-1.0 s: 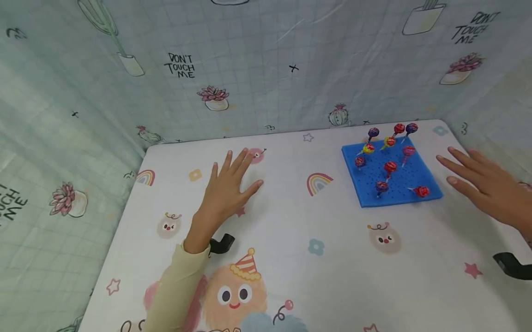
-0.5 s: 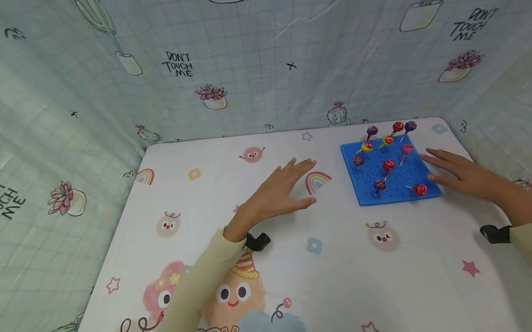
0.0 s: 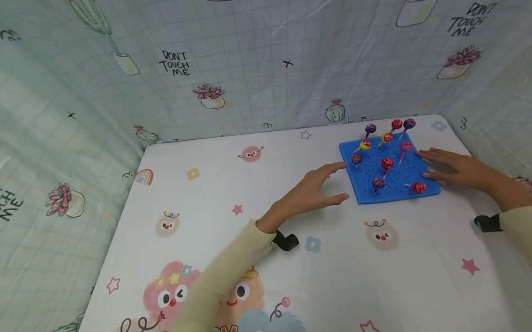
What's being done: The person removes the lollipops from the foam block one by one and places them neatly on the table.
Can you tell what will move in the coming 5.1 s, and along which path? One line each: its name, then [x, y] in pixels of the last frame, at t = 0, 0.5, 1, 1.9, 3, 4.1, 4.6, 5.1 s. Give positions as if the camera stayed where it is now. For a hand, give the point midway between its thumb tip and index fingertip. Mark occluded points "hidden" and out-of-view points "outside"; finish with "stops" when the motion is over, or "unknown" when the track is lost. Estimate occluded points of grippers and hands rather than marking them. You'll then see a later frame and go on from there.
purple lollipop: [378, 184] [378, 184] [372, 179] [372, 175] [373, 168] [326, 148] [289, 154] [273, 159]
left hand: [346, 181] [367, 181] [373, 180] [373, 176] [374, 169] [324, 148] [289, 153] [273, 158]

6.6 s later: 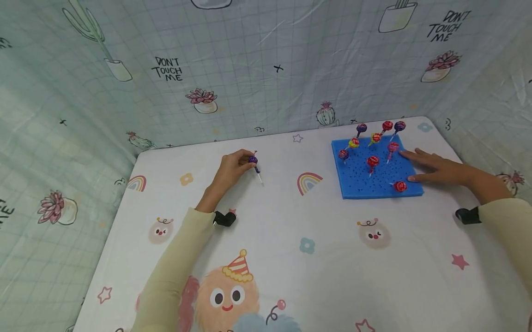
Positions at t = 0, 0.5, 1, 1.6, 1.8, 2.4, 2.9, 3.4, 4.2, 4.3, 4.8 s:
left hand: [253, 160] [253, 161] [253, 164] [253, 164] [253, 164] [251, 163] [275, 160] [310, 167] [347, 181] [352, 182] [383, 184]

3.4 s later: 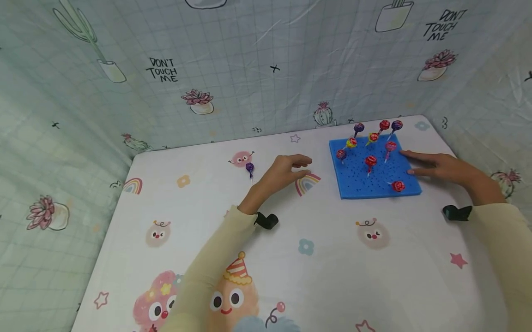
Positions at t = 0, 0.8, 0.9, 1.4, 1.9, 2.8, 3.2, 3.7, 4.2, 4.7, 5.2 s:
red lollipop: [397, 185] [397, 185] [397, 185] [397, 185] [397, 185] [401, 187] [401, 185] [401, 183] [408, 181] [413, 179] [411, 176]
left hand: [308, 168] [345, 181] [350, 182] [381, 184] [399, 186] [408, 187] [406, 185] [406, 183] [413, 181] [419, 179] [416, 178]

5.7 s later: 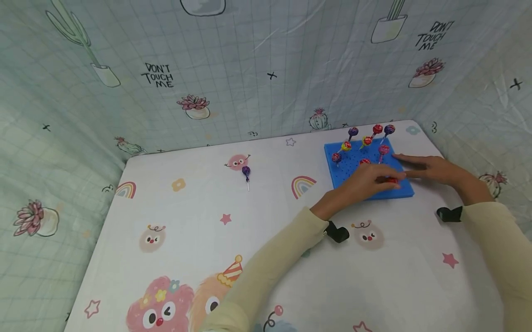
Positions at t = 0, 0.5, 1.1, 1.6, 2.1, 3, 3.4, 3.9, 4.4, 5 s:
red lollipop: [393, 181] [370, 181] [347, 176] [329, 174] [309, 175] [289, 174] [278, 170] [268, 169] [265, 169] [260, 169]
left hand: [401, 183] [376, 184] [350, 176] [330, 175] [310, 177] [290, 173] [276, 170] [267, 170] [265, 170] [259, 168]

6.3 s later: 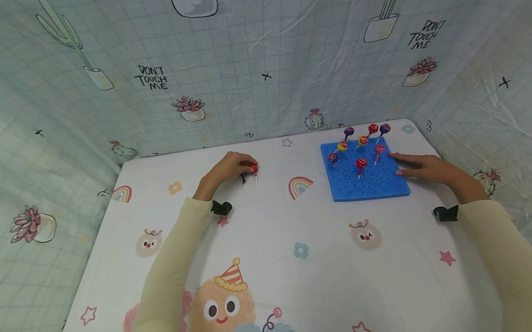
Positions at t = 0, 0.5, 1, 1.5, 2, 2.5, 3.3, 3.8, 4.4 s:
purple and red lollipop: [332, 158] [332, 158] [332, 158] [332, 158] [332, 158] [332, 158] [335, 154] [336, 149] [323, 152]
left hand: [253, 168] [253, 169] [259, 163] [285, 158] [314, 157] [331, 156] [339, 156] [339, 151] [325, 153]

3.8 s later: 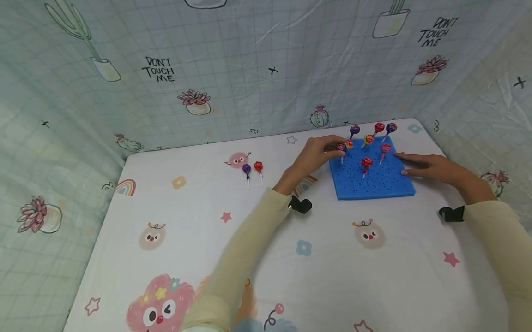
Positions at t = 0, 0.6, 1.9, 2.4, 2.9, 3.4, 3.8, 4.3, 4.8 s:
purple and red lollipop: [342, 148] [328, 149] [293, 152] [283, 154] [272, 156] stops
left hand: [345, 148] [330, 151] [295, 153] [285, 155] [274, 154] [271, 157] stops

